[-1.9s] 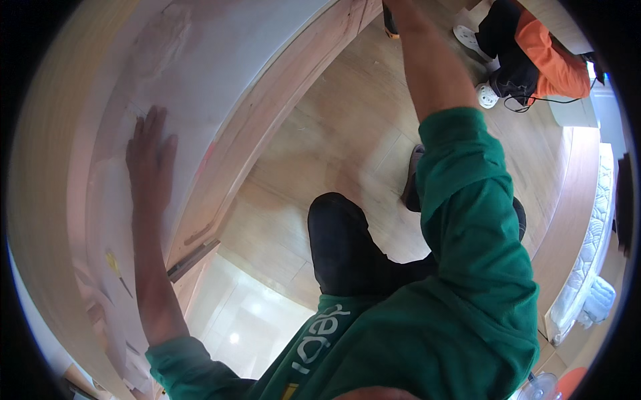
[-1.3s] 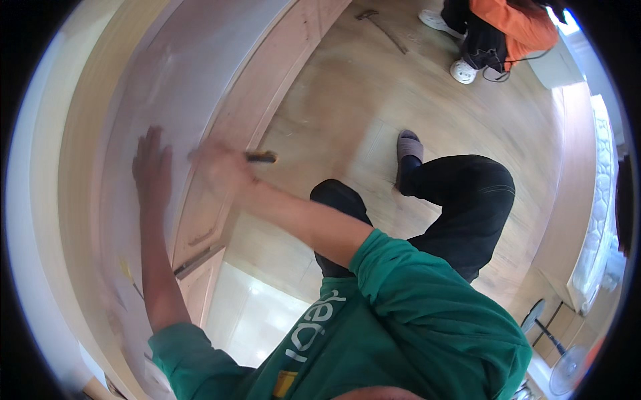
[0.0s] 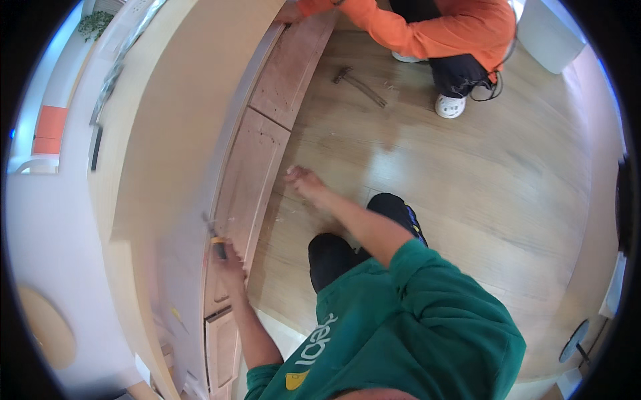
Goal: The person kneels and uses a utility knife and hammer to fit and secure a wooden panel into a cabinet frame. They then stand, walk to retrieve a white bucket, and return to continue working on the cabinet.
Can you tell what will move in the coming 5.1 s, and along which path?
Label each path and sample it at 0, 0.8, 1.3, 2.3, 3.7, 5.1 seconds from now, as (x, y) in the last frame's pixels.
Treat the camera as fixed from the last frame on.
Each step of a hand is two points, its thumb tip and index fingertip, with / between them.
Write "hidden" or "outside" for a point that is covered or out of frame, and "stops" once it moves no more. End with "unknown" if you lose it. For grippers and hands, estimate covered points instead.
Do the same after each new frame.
black and yellow utility knife: (216, 243) hidden hidden (176, 240) (178, 257) (233, 319)
long wooden drawer: (245, 200) (245, 200) (245, 200) (254, 206) (275, 253) (275, 253)
wooden drawer: (292, 70) (292, 70) (318, 56) (338, 73) stops
left hand: (228, 242)/(228, 245) (191, 195)/(185, 201) (189, 200)/(183, 208) (180, 248)/(178, 249) (180, 261)/(176, 260) (235, 316)/(222, 311)
right hand: (290, 171)/(286, 173) (293, 87)/(293, 71) (323, 134)/(321, 123) (256, 220)/(250, 197) (348, 279)/(346, 271) (283, 335)/(275, 315)

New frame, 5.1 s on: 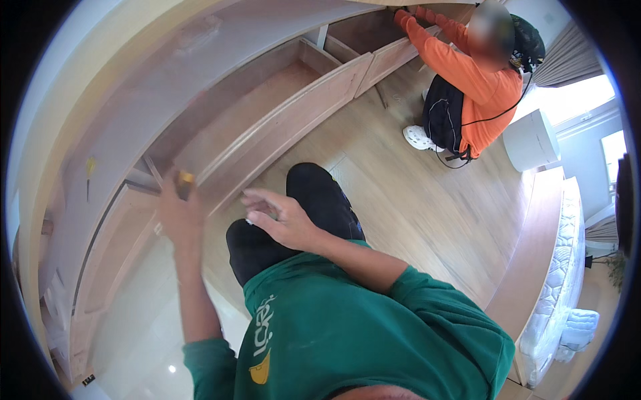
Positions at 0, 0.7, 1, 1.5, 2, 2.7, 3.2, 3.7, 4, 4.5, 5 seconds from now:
black and yellow utility knife: (184, 184) (320, 211) (317, 232) (313, 225) (314, 191) (335, 44) (352, 39) (351, 39) (330, 23) (339, 40) (326, 49)
left hand: (191, 179)/(178, 168) (246, 188)/(233, 174) (203, 91)/(195, 74) (210, 81)/(204, 74) (199, 85)/(194, 81) (161, 95)/(150, 93) (165, 82)/(156, 81) (183, 59)/(173, 55) (192, 56)/(180, 51) (186, 58)/(173, 58) (189, 68)/(176, 58)
right hand: (253, 216)/(249, 193) (310, 187)/(302, 188) (306, 207)/(301, 213) (303, 200)/(297, 207) (310, 159)/(300, 168) (342, 10)/(333, 13) (352, 8)/(359, 10) (348, 7)/(355, 10) (331, 17)/(334, 17) (352, 11)/(354, 12) (338, 20)/(341, 22)

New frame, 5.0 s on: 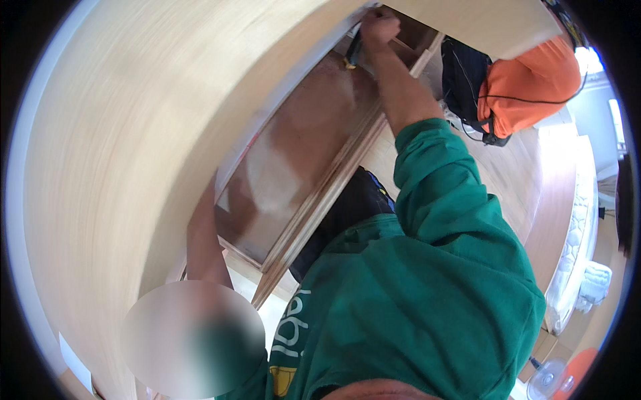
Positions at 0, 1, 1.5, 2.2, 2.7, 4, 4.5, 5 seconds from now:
black and yellow utility knife: (356, 46) (344, 54) (280, 109) (376, 29) (379, 40) (399, 199) (384, 207) (428, 147)
left hand: (194, 128)/(168, 119) (208, 129)/(182, 123) (204, 134)/(181, 127) (194, 141)/(170, 136) (205, 137)/(184, 129) (262, 110)/(254, 91) (347, 18)/(339, 6) outside
right hand: (366, 9)/(368, 8) (355, 20)/(355, 21) (280, 104)/(278, 101) outside outside (394, 159)/(388, 166) (379, 179)/(370, 185) (422, 123)/(411, 129)

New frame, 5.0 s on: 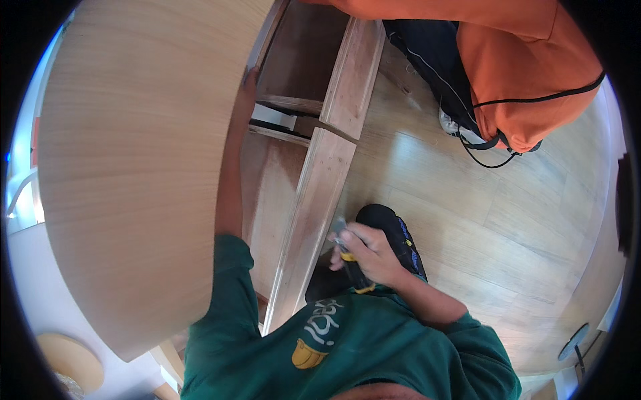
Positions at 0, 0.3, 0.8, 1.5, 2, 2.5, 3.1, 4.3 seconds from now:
black and yellow utility knife: (352, 264) (275, 123) (276, 12) (263, 29) (256, 40) (257, 38) (258, 36) (288, 229)
left hand: (247, 76)/(237, 73) (214, 139)/(208, 132) (207, 149)/(200, 143) (203, 147)/(197, 138) (207, 159)/(200, 152) (206, 152)/(199, 145) (204, 165)/(197, 159) (224, 193)/(216, 182)
right hand: (340, 238)/(332, 245) (250, 73)/(250, 76) (273, 15)/(277, 8) (245, 73)/(243, 66) (256, 46)/(254, 43) (243, 98)/(238, 93) (257, 39)/(256, 35) (279, 196)/(280, 196)

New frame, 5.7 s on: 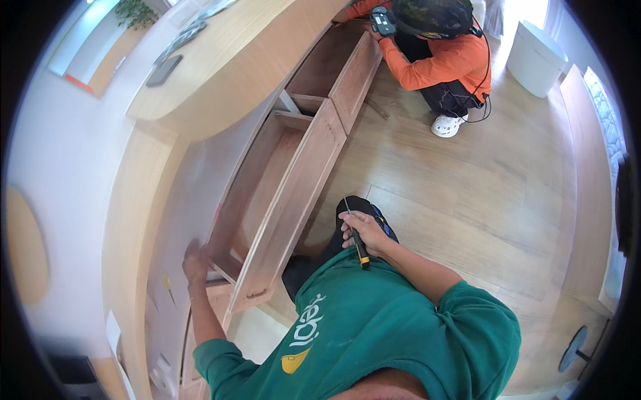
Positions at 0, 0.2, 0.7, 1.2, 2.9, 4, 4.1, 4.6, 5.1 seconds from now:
black and yellow utility knife: (358, 241) (351, 260) (321, 276) (318, 248) (320, 255) (391, 190) (392, 183) (391, 192) (391, 192)
left hand: (202, 247)/(194, 242) (194, 269)/(185, 266) (200, 250)/(184, 245) (197, 234)/(187, 231) (221, 197)/(209, 182) (203, 213)/(191, 203) (203, 212)/(191, 204) (196, 212)/(184, 212) (190, 215)/(181, 217)
right hand: (345, 218)/(340, 220) (338, 238)/(333, 242) (312, 283)/(313, 283) (303, 253)/(308, 252) (322, 255)/(329, 271) (392, 190)/(389, 180) (392, 187)/(390, 179) (395, 188)/(397, 179) (377, 127)/(380, 119)

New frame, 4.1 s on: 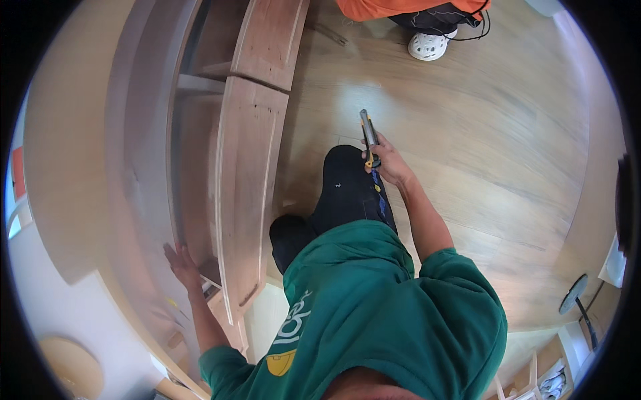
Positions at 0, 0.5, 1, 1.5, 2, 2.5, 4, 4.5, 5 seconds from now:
claw hammer with wooden handle: (327, 33) (327, 33) (325, 32) (354, 126) (257, 279) (155, 260) (167, 254) (211, 248) (201, 218)
left hand: (182, 251)/(168, 246) (176, 254)/(168, 254) (173, 256)/(168, 257) (183, 246)/(174, 242) (161, 212)/(154, 210) (152, 211)/(142, 207) (155, 220)/(146, 217) (184, 225)/(173, 215) (188, 217)/(180, 211)
right hand: (372, 149)/(367, 135) (376, 132)/(376, 119) (335, 57)/(336, 46) (380, 156)/(390, 155) (295, 269)/(304, 260) (178, 245)/(179, 229) (185, 239)/(188, 228) (236, 232)/(247, 226) (226, 210)/(233, 201)

